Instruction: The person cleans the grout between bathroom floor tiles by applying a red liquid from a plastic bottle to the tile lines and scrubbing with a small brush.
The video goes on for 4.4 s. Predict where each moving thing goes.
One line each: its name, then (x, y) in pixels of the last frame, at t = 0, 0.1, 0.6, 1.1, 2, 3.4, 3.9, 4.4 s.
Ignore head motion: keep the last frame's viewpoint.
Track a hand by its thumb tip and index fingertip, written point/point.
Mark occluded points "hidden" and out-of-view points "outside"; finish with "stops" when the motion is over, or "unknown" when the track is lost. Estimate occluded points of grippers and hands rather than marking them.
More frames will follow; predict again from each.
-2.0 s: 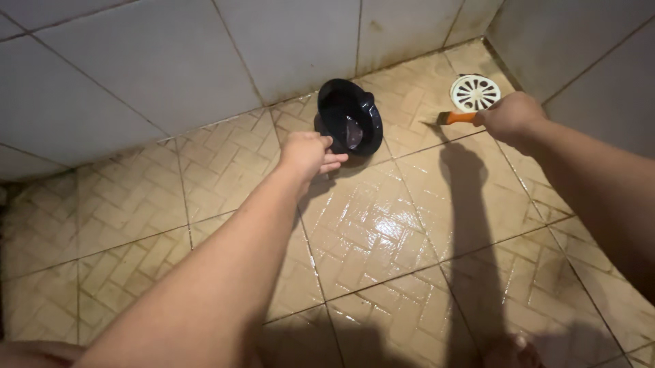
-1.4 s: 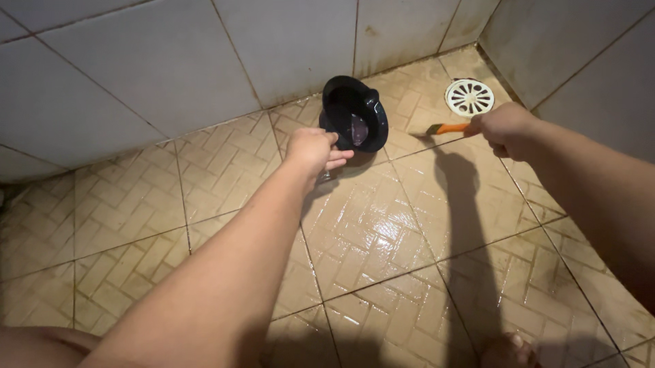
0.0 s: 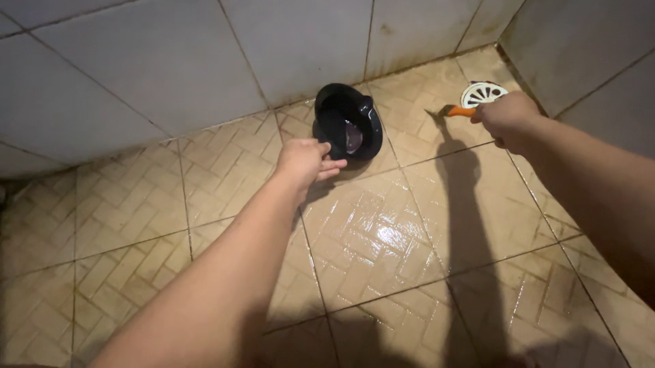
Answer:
black plastic bowl: (349, 124) (350, 122) (352, 124) (353, 124) (357, 131) (362, 131) (370, 129) (384, 125)
orange-handled brush: (458, 110) (446, 121) (466, 105) (454, 107) (460, 100) (470, 127) (523, 140) (526, 152)
left hand: (326, 146)/(329, 145) (326, 143)/(328, 142) (328, 148)/(321, 143) (331, 149)/(332, 148) (334, 154)/(333, 153) (338, 151)/(340, 155) (346, 150)/(343, 148) (361, 147)/(356, 143)
right hand: (474, 114)/(482, 120) (470, 122)/(477, 127) (478, 102)/(483, 114) (480, 102)/(484, 115) (483, 101)/(494, 112) (493, 138)/(482, 140) (549, 159)/(534, 155) (538, 158)/(534, 168)

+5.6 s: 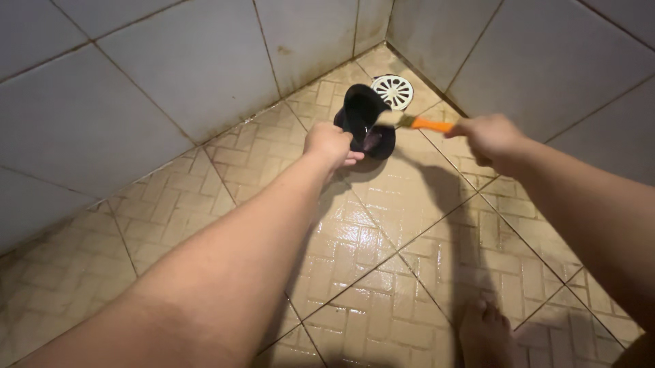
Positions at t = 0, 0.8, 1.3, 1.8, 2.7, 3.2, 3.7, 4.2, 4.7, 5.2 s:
black plastic bowl: (365, 122) (395, 133) (396, 134) (387, 138) (390, 140) (390, 140) (389, 139) (387, 137) (383, 137) (381, 136)
orange-handled brush: (424, 124) (487, 151) (496, 144) (499, 145) (484, 148) (511, 167) (501, 170) (500, 163) (482, 153) (412, 160)
left hand: (349, 136)/(347, 132) (371, 146)/(375, 149) (372, 149)/(377, 152) (363, 152)/(366, 155) (364, 154)/(365, 153) (366, 152)/(365, 152) (366, 153)/(364, 150) (364, 152)/(366, 152) (362, 150)/(364, 153) (366, 146)/(370, 153)
right hand: (455, 133)/(447, 139) (507, 162)/(500, 166) (509, 155)/(503, 161) (508, 148)/(524, 161) (503, 156)/(511, 162) (509, 178)/(503, 183) (509, 180)/(502, 185) (508, 173)/(510, 186) (497, 163)/(506, 172) (442, 162)/(442, 167)

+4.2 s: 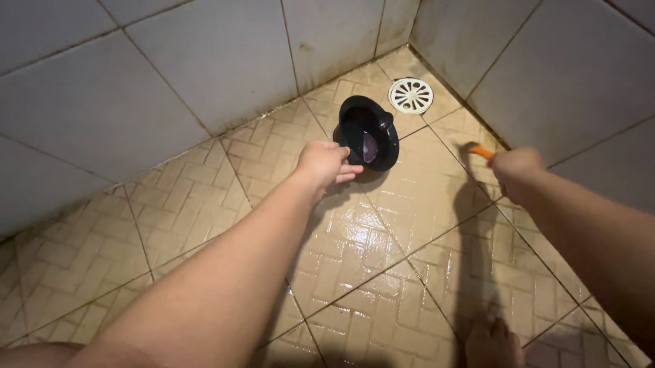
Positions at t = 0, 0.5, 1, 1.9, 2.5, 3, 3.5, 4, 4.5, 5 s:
black plastic bowl: (367, 134) (364, 134) (361, 133) (367, 142) (363, 139) (362, 140) (356, 139) (354, 138) (349, 137) (343, 139)
orange-handled brush: (481, 151) (462, 143) (394, 155) (480, 154) (478, 148) (494, 169) (500, 172) (499, 162) (482, 145) (476, 144)
left hand: (345, 150)/(347, 151) (344, 149)/(346, 151) (347, 145)/(351, 151) (348, 153)/(351, 155) (341, 151)/(343, 152) (340, 152)/(344, 154) (334, 153)/(338, 156) (331, 152)/(334, 153) (328, 153)/(331, 154) (322, 156)/(324, 155)
right hand: (489, 161)/(492, 173) (477, 151)/(487, 160) (423, 155)/(424, 160) (489, 161)/(487, 167) (457, 318)/(464, 308) (462, 332)/(472, 317) (493, 235)/(500, 238) (499, 158)/(495, 165) (482, 156)/(480, 160) (462, 137)/(459, 141)

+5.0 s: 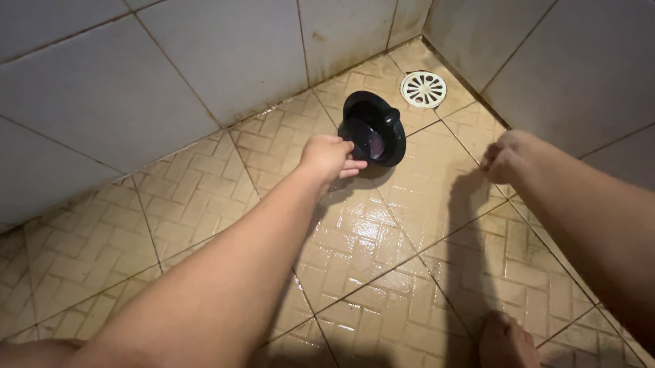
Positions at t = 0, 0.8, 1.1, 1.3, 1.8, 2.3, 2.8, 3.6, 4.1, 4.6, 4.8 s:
black plastic bowl: (374, 130) (373, 133) (368, 130) (372, 128) (367, 126) (363, 128) (363, 129) (406, 143) (429, 151) (466, 160) (505, 159)
orange-handled brush: (509, 150) (500, 146) (499, 147) (499, 148) (517, 165) (400, 134) (401, 145) (552, 202) (536, 208) (585, 207) (592, 209)
left hand: (349, 145)/(352, 144) (348, 148)/(351, 150) (343, 144)/(347, 147) (345, 144)/(349, 146) (342, 139)/(346, 146) (343, 140)/(346, 145) (342, 138)/(344, 139) (382, 148)/(381, 150) (402, 154)/(406, 160) (444, 169)/(437, 177) (480, 172)/(469, 169)
right hand: (495, 141)/(492, 145) (500, 152)/(496, 155) (498, 163)/(494, 166) (494, 156)/(490, 159) (500, 170)/(495, 171) (434, 141)/(431, 139) (423, 151)/(428, 148) (586, 210)/(578, 225) (571, 218)/(560, 227) (615, 224)/(607, 233) (622, 226)/(619, 234)

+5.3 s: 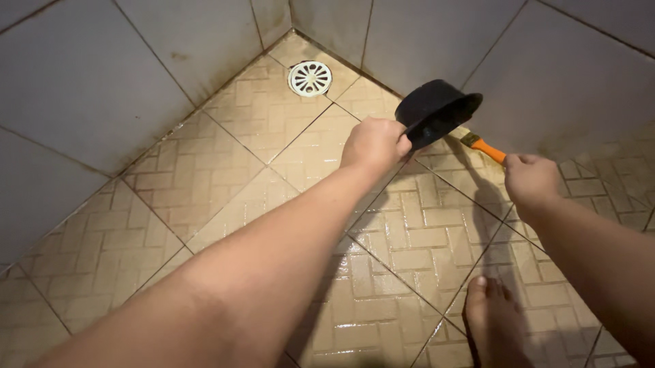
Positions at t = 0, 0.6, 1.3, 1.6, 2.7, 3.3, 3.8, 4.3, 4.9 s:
black plastic bowl: (438, 112) (342, 107) (311, 127) (302, 126) (292, 127) (283, 128) (278, 131) (278, 133) (286, 134)
orange-handled brush: (485, 148) (463, 156) (439, 147) (438, 148) (414, 148) (412, 139) (401, 134) (419, 130) (397, 141)
left hand: (405, 140)/(398, 144) (324, 128)/(326, 133) (284, 145)/(291, 150) (277, 145)/(283, 148) (268, 147)/(274, 150) (259, 149)/(264, 154) (256, 151)/(260, 157) (256, 154)/(261, 159) (263, 155)/(268, 158)
right hand: (509, 159)/(507, 162) (497, 154)/(491, 161) (460, 144)/(465, 149) (455, 139)/(465, 141) (432, 146)/(424, 156) (430, 135)/(421, 146) (421, 130)/(414, 137) (429, 122)/(422, 131) (411, 139)/(407, 149)

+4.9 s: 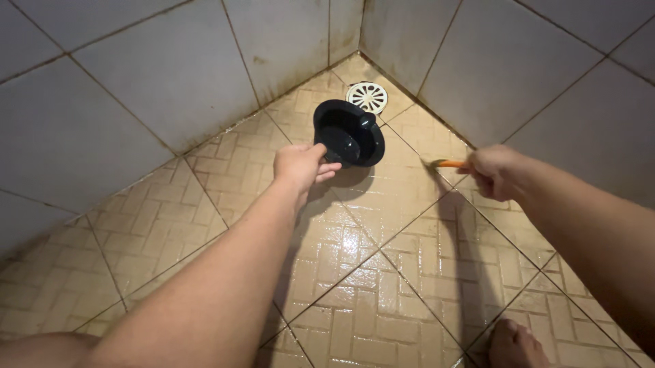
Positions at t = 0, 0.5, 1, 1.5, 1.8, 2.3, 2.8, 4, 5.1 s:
black plastic bowl: (349, 133) (350, 139) (361, 146) (359, 144) (360, 141) (358, 140) (344, 141) stops
orange-handled brush: (450, 164) (477, 183) (479, 194) (472, 180) (474, 152) (466, 155) (447, 161) (450, 197) (483, 202)
left hand: (323, 148)/(326, 152) (321, 152)/(323, 155) (328, 156)/(331, 159) (327, 154)/(330, 155) (328, 153)/(332, 156) (327, 153)/(331, 153) (314, 156)/(319, 158) stops
right hand: (465, 165)/(459, 174) (506, 186)/(504, 199) (507, 198)/(501, 207) (490, 170)/(501, 169) (492, 160)/(496, 160) (478, 159)/(485, 161) (470, 163)/(469, 159) (480, 192)/(482, 190) (512, 205)/(512, 203)

